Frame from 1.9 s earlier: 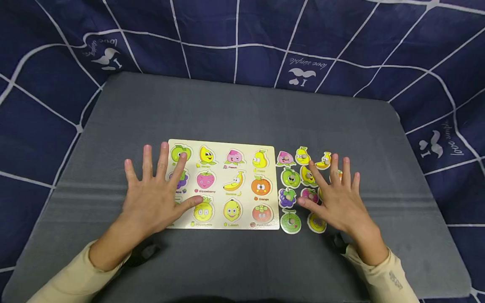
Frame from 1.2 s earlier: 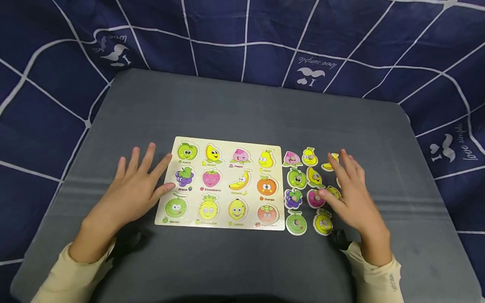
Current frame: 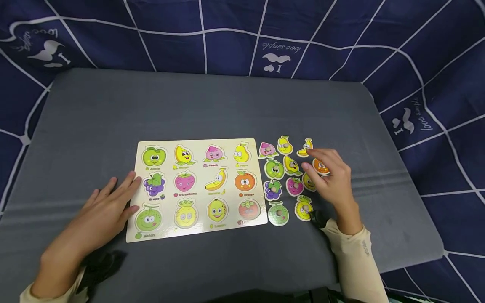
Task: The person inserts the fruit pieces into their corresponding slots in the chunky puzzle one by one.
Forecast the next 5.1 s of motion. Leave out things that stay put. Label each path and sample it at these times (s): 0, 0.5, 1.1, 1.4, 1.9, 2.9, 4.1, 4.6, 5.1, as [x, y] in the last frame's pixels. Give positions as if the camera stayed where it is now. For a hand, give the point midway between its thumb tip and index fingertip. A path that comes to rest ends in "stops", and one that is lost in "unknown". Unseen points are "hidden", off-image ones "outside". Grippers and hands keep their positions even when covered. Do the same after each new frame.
green apple puzzle piece: [274, 169] [274, 169] [273, 170] [273, 170] [273, 169] [273, 168] [254, 166] [243, 165] [234, 163]
right hand: [304, 158] [284, 169] [278, 171] [276, 170] [274, 171] [275, 169] [255, 166] [245, 164] [235, 162]

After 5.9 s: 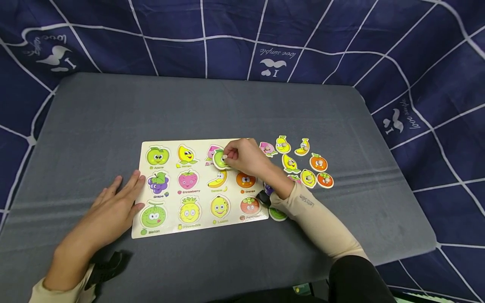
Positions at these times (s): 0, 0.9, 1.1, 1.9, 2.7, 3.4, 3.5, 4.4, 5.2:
green apple puzzle piece: [222, 159] [208, 159] [205, 158] [194, 160] [178, 159] [171, 158] [171, 158] [162, 157] [157, 154]
right hand: [223, 158] [207, 157] [203, 157] [192, 158] [175, 158] [167, 158] [167, 158] [158, 156] [152, 155]

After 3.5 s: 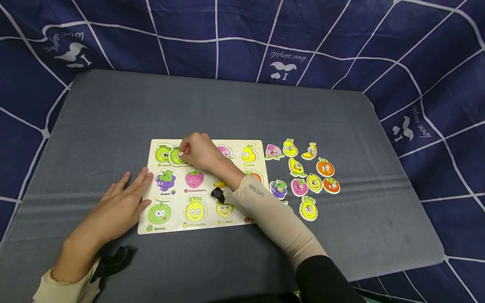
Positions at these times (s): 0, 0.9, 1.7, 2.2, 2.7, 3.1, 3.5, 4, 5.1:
green apple puzzle piece: [179, 157] [171, 155] [165, 152] stops
right hand: [175, 156] [167, 154] [161, 152] [162, 152] [164, 151] [175, 150] [187, 150] [202, 149] [238, 154]

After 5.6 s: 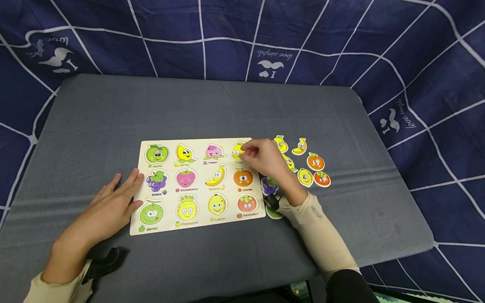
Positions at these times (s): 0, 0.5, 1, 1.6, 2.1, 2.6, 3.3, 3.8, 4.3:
right hand: [238, 154] [249, 155] [262, 157] [273, 158] [284, 159] [288, 162] stops

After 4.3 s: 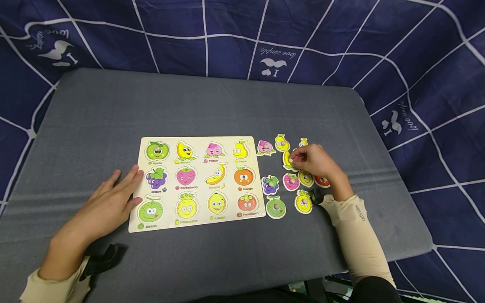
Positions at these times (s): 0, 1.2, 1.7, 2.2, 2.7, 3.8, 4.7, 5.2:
yellow mango puzzle piece: [290, 161] [275, 154] [265, 155] [256, 154] [246, 153] [229, 153] [217, 150] [213, 150]
right hand: [290, 163] [275, 156] [264, 157] [255, 156] [245, 155] [227, 154] [216, 151] [210, 152]

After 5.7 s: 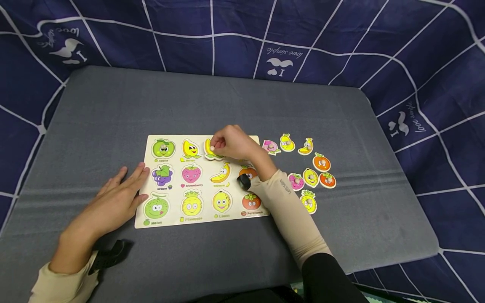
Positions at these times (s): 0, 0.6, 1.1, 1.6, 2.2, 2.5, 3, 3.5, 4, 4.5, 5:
yellow mango puzzle piece: [212, 149] [202, 148] [196, 149] [191, 149] stops
right hand: [209, 150] [199, 149] [192, 149] [187, 149] [186, 150] [186, 149] [189, 148] [197, 149] [206, 149] [217, 150] [229, 149]

